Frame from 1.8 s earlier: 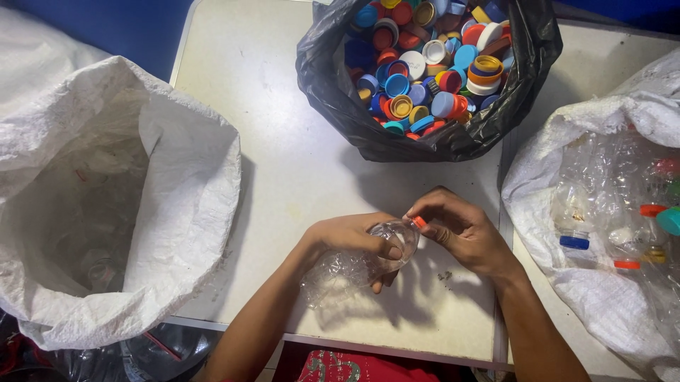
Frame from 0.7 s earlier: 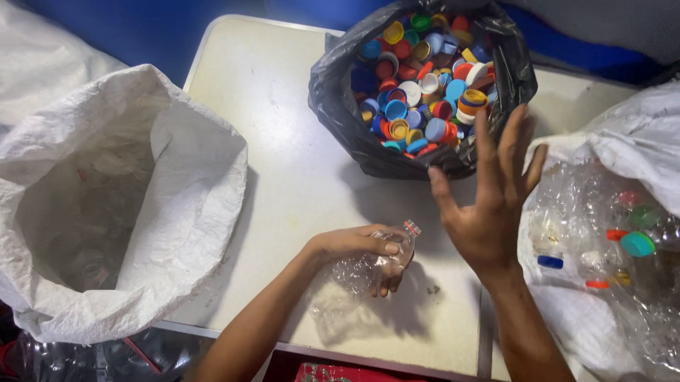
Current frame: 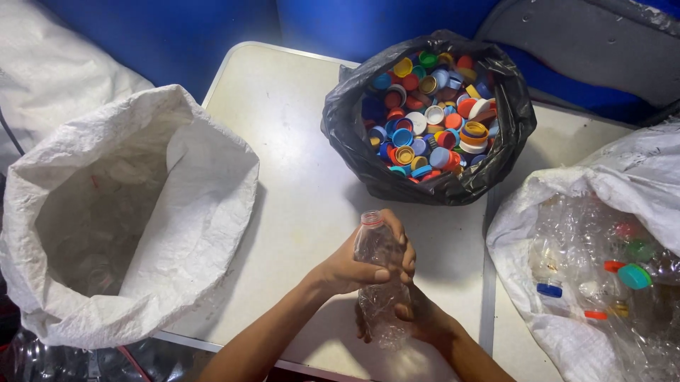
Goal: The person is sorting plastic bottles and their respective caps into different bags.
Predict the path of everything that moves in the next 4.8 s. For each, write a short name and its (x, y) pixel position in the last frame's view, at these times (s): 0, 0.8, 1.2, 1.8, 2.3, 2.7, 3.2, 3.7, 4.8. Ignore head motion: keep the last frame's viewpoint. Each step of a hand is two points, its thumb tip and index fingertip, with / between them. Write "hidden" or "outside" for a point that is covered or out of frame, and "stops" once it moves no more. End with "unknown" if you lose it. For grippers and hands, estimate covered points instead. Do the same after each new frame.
clear plastic bottle with red neck ring: (381, 278) (385, 257) (387, 249) (381, 264) (383, 260) (381, 288) (385, 262) (379, 263) (379, 252)
left hand: (388, 276)/(397, 239) (400, 253)/(393, 227) (410, 244)/(394, 223) (395, 248)/(388, 247) (396, 236)/(383, 235) (384, 275)/(382, 271) (406, 236)/(398, 246) (406, 241)/(390, 260) (379, 211)/(376, 221)
right hand: (395, 307)/(365, 290) (382, 300)/(375, 278) (375, 277)/(390, 251) (368, 301)/(370, 288) (373, 286)/(378, 276) (375, 323)/(372, 315) (377, 288)/(380, 295) (379, 284)/(385, 288) (380, 287)/(378, 270)

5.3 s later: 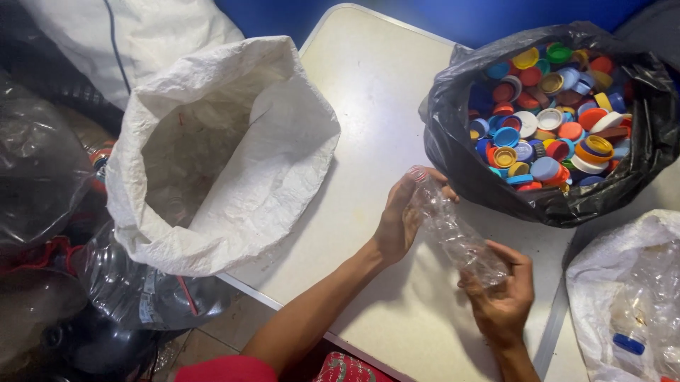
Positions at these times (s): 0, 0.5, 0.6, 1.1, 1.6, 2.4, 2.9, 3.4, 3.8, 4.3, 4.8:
clear plastic bottle with red neck ring: (459, 231) (513, 280) (486, 269) hidden hidden hidden hidden hidden hidden hidden hidden
clear plastic bottle with green neck ring: hidden hidden hidden hidden hidden hidden outside outside (455, 286) (439, 284) (440, 282)
teal bottle cap: outside outside outside outside outside outside outside (644, 321) (536, 252) (507, 253) (516, 252)
left hand: (394, 175)/(441, 186) (374, 163)/(432, 173) (375, 161)/(430, 172) (378, 165)/(419, 173) (385, 167)/(415, 175) (382, 159)/(407, 164) (382, 159)/(408, 164) (390, 160)/(418, 169) (485, 280)/(494, 254) (491, 296)/(487, 290) (477, 290)/(488, 285)
right hand: (461, 274)/(486, 243) (502, 330)/(563, 280) (417, 295)/(456, 251) (369, 276)/(372, 244) (489, 252)/(492, 239) outside outside outside (526, 248)/(534, 245) (515, 246)/(518, 268) (529, 259)/(509, 263)

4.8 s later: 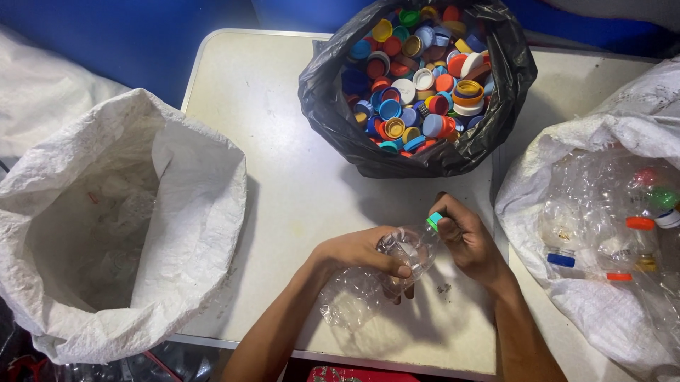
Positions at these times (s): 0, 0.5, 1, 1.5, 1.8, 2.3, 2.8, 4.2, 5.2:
clear plastic bottle with green neck ring: (377, 276) (375, 276) (378, 273) (378, 269) (379, 269) (378, 274) (374, 244) (370, 274) (373, 247)
teal bottle cap: (435, 221) (439, 229) (436, 220) (454, 203) (487, 227) (428, 77) stops
left hand: (408, 273)/(423, 260) (404, 275)/(422, 263) (407, 274)/(422, 260) (402, 264)/(421, 253) (405, 261)/(420, 252) (403, 257)/(419, 253) (360, 207)/(388, 200) (377, 292)/(388, 255) (402, 265)/(393, 228)
right hand: (444, 225)/(437, 231) (443, 236)/(425, 224) (445, 224)/(430, 220) (446, 215)/(455, 190) (464, 239)/(504, 219) (437, 174)/(499, 130) (405, 238)/(389, 217) (373, 329)/(352, 286) (373, 278)/(377, 229)

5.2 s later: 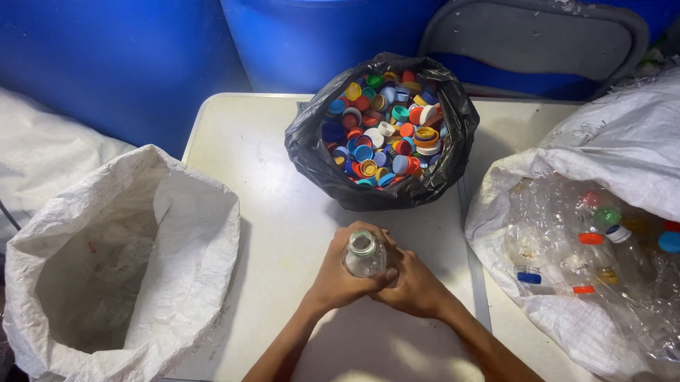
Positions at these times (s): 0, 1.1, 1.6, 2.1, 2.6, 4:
clear plastic bottle with green neck ring: (364, 260) (362, 266) (354, 292) (359, 277) (352, 253) (170, 248)
left hand: (391, 273)/(381, 240) (385, 249)/(379, 256) (328, 255)/(350, 251) (359, 240)/(366, 261) (311, 206)/(342, 216) (346, 205)/(349, 205)
right hand: (367, 291)/(368, 244) (358, 280)/(367, 243) (392, 339)/(352, 326) (364, 320)/(366, 300) (361, 296)/(363, 259) (203, 236)/(220, 195)

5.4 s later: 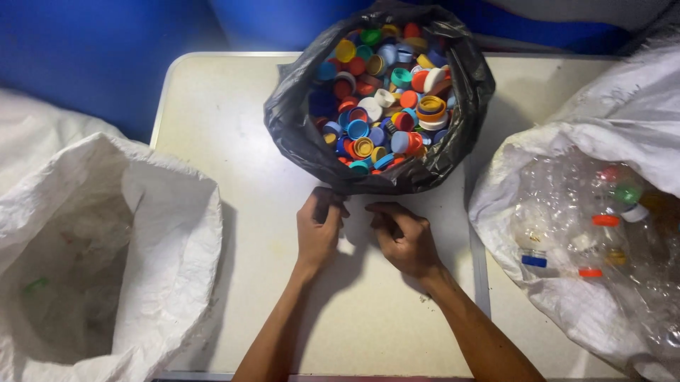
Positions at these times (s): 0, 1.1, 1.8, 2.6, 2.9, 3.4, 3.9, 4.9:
crinkled clear bottle with red neck ring: (586, 186) (586, 186) (639, 221) (350, 291) (341, 293) (347, 291) (348, 290) (363, 255)
orange bottle cap: (606, 220) (608, 213) hidden hidden (393, 228) (404, 227) (420, 206) hidden
left hand: (343, 202)/(347, 203) (378, 236)/(376, 230) (380, 234)/(374, 233) (397, 264)/(391, 260) (390, 261)/(396, 259) (391, 261)/(406, 258) (389, 248)/(396, 261) (390, 231)/(389, 231)
right hand: (379, 223)/(373, 210) (592, 210)/(638, 209) outside (393, 220)/(396, 228) (397, 221)/(395, 230) (410, 235)/(400, 224) (424, 216)/(417, 202) (395, 208)/(410, 179)

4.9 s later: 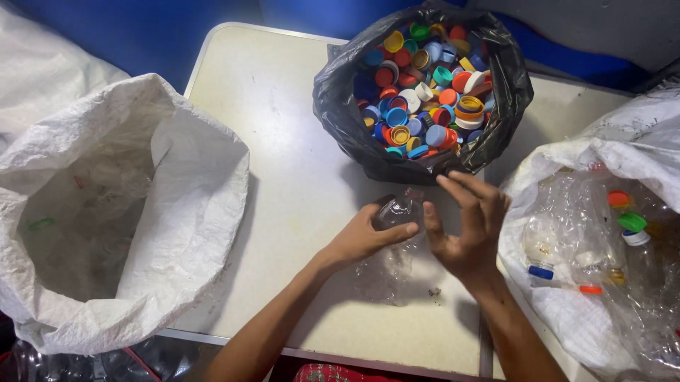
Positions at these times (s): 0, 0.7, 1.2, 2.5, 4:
crinkled clear bottle with red neck ring: (390, 246) (393, 264) (396, 254) (372, 242) (366, 206)
left hand: (414, 228)/(409, 229) (412, 242)/(393, 243) (406, 218)/(392, 226) (370, 212)/(380, 215) (323, 165)/(348, 161)
right hand: (425, 206)/(445, 180) (415, 240)/(400, 234) (414, 236)/(403, 233) (389, 267)/(368, 238) (400, 223)/(397, 209)

